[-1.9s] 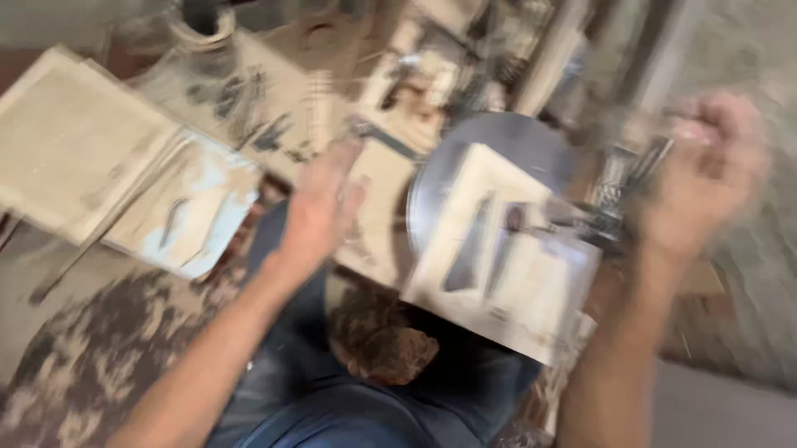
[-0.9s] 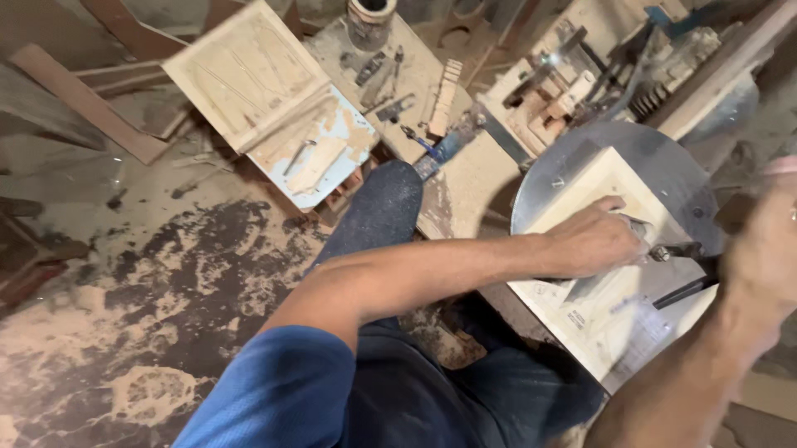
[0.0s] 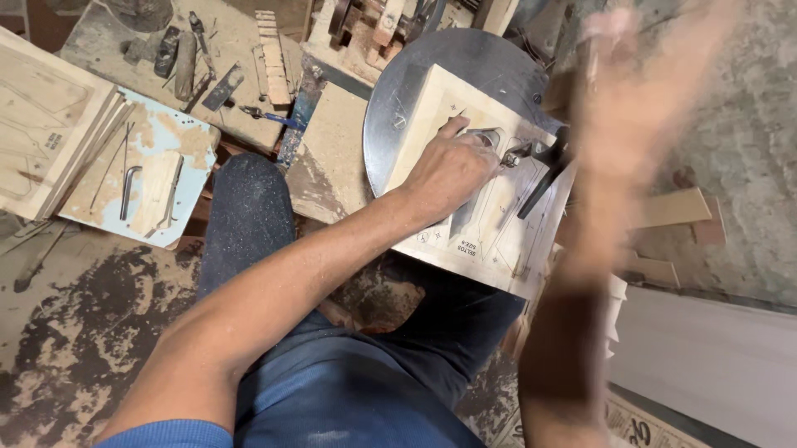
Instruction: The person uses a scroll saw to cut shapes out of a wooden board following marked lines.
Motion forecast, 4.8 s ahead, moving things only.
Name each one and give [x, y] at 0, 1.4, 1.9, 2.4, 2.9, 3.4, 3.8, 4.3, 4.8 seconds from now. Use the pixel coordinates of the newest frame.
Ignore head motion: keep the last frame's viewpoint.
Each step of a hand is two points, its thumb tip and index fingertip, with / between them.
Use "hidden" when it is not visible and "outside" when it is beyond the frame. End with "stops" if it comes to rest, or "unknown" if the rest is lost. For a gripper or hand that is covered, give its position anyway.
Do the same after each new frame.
plywood board with marked outlines and cutouts: [479, 183] [483, 203] [447, 156] [444, 155] [468, 165] [475, 157] [448, 140] [444, 137] [456, 150]
left hand: [493, 172]/[480, 175] [416, 163]/[404, 108] [385, 93]/[372, 34] [384, 99]/[377, 39] [387, 110]/[372, 58] [514, 163]/[532, 99] [504, 159]/[516, 133] [498, 161]/[512, 150] [420, 139]/[420, 71]
right hand: [610, 49]/[701, 3] [574, 225]/[579, 206] [469, 181]/[429, 165] [460, 182]/[419, 166] [540, 226]/[510, 195] outside [541, 28]/outside [625, 125]/[630, 69] outside

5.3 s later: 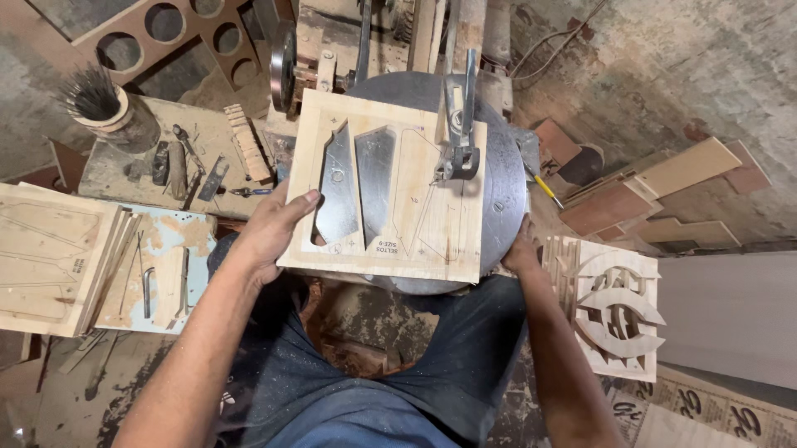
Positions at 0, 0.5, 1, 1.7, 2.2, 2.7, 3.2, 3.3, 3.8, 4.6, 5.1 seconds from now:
left hand: [315, 198]/[313, 179] [319, 192]/[327, 183] [327, 228]/[323, 210] [328, 222]/[329, 204] [328, 221]/[323, 203] [330, 228]/[328, 208] [328, 217]/[323, 200] [328, 215]/[324, 198] [326, 211]/[322, 192] [328, 205]/[324, 187] [329, 198]/[320, 181]
right hand: [490, 248]/[515, 209] [478, 247]/[490, 216] [485, 227]/[491, 198] [484, 222]/[490, 196] [483, 219]/[488, 192] [484, 214]/[486, 186] [485, 212]/[487, 184] [484, 212]/[487, 184] [484, 210]/[490, 184] [487, 205]/[488, 182] [486, 198]/[487, 174]

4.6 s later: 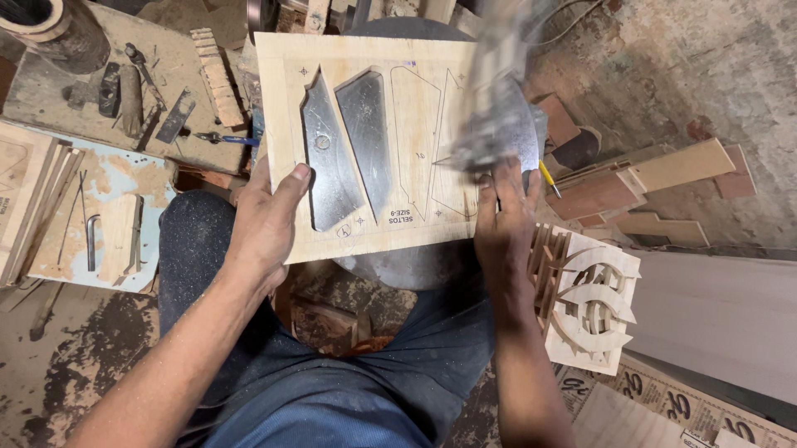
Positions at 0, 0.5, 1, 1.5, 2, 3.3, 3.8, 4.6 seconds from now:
plywood board with marked outlines and cutouts: [386, 144] [386, 138] [385, 129] [382, 118] [382, 114] [378, 104] [376, 95] [383, 92]
left hand: [305, 172]/[300, 147] [306, 163]/[296, 139] [305, 156]/[293, 126] [301, 144]/[292, 121] [301, 141]/[292, 116] [297, 130]/[295, 115] [297, 119]/[300, 113] [303, 113]/[301, 107]
right hand: [489, 184]/[493, 158] [488, 176]/[493, 148] [489, 176]/[500, 142] [492, 166]/[493, 126] [491, 163]/[501, 123] [489, 154]/[512, 106] [487, 135]/[490, 95] [488, 132]/[503, 101]

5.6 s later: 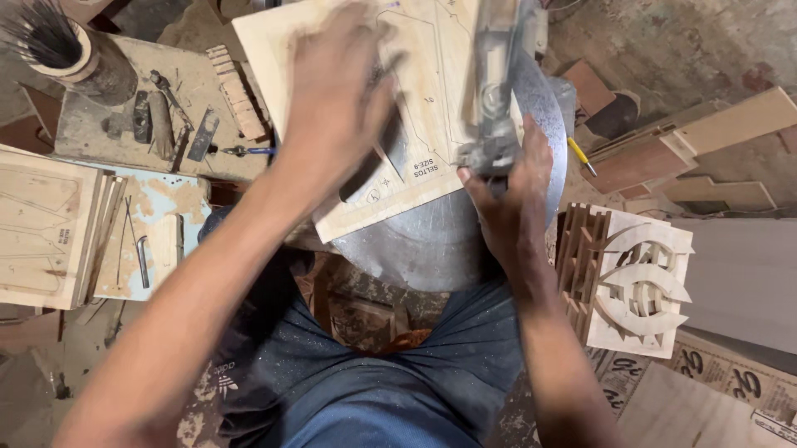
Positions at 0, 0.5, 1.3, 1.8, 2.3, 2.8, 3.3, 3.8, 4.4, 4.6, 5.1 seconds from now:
plywood board with marked outlines and cutouts: [380, 102] [358, 147] [416, 241] [427, 235] [426, 231] [424, 228] [421, 225] [415, 224] [393, 215] [390, 206] [384, 199]
left hand: [391, 90]/[384, 44] [477, 126]/[476, 67] [430, 165]/[422, 105] [429, 160]/[418, 101] [427, 153]/[416, 94] [430, 145]/[419, 88] [429, 139]/[419, 80] [428, 137]/[423, 79] [454, 132]/[471, 87] [460, 125]/[481, 85] [463, 121]/[484, 89]
right hand: [461, 175]/[508, 128] [473, 176]/[516, 134] [502, 233]/[514, 196] [515, 217]/[516, 180] [518, 211]/[516, 174] [513, 211]/[516, 176] [514, 208]/[516, 173] [508, 211]/[512, 179] [489, 247]/[505, 211] [483, 249]/[504, 212] [471, 250]/[502, 213]

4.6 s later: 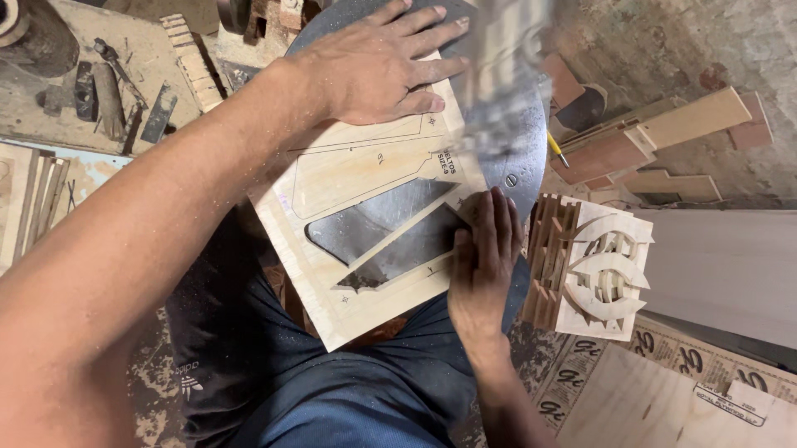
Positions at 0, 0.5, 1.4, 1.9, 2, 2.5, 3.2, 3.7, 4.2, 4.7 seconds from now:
plywood board with marked outlines and cutouts: [367, 190] [361, 184] [426, 205] [430, 198] [430, 198] [406, 193] [395, 181] [397, 175] [409, 176] [420, 186]
left hand: [440, 105]/[461, 62] [443, 100]/[463, 66] [406, 149]/[407, 93] [391, 144]/[391, 99] [391, 144]/[390, 99] [396, 128]/[410, 91] [414, 112]/[429, 76] [422, 117]/[432, 67] [420, 116]/[419, 59] [406, 135]/[391, 69]
right hand: [464, 234]/[485, 196] [452, 235]/[483, 197] [507, 152]/[491, 139] [507, 131]/[485, 125] [509, 129]/[482, 132] [508, 167]/[491, 136] [498, 190]/[489, 151] [501, 180]/[497, 137] [476, 252]/[497, 213] [507, 232]/[522, 195]

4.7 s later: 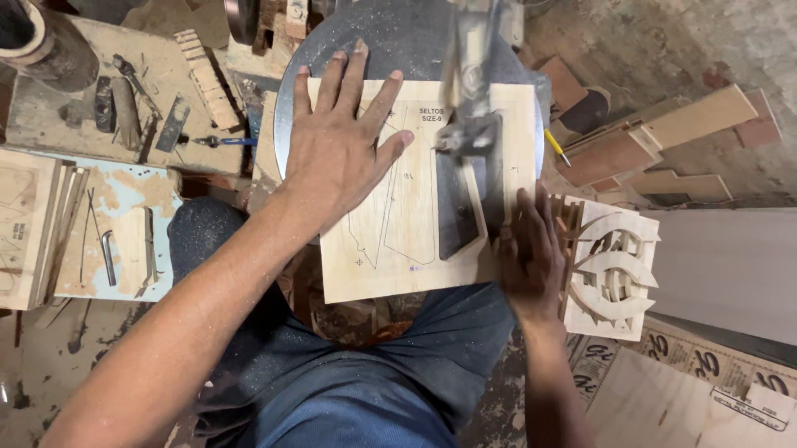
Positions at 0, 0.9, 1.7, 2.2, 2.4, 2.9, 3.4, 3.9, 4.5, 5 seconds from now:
plywood board with marked outlines and cutouts: [423, 184] [420, 179] [420, 175] [421, 168] [421, 167] [419, 163] [418, 158] [417, 153] [418, 146] [420, 139]
left hand: [408, 135]/[396, 72] [408, 124]/[396, 64] [408, 119]/[395, 58] [409, 115]/[396, 54] [409, 114]/[397, 54] [411, 109]/[399, 49] [410, 102]/[397, 42] [410, 97]/[400, 37] [410, 86]/[398, 27] [409, 81]/[394, 22]
right hand: [509, 231]/[524, 194] [507, 231]/[520, 194] [506, 222]/[519, 188] [509, 221]/[521, 186] [508, 219]/[522, 185] [508, 219]/[521, 184] [508, 215]/[521, 181] [508, 212]/[521, 178] [508, 203]/[520, 171] [510, 197]/[523, 166]

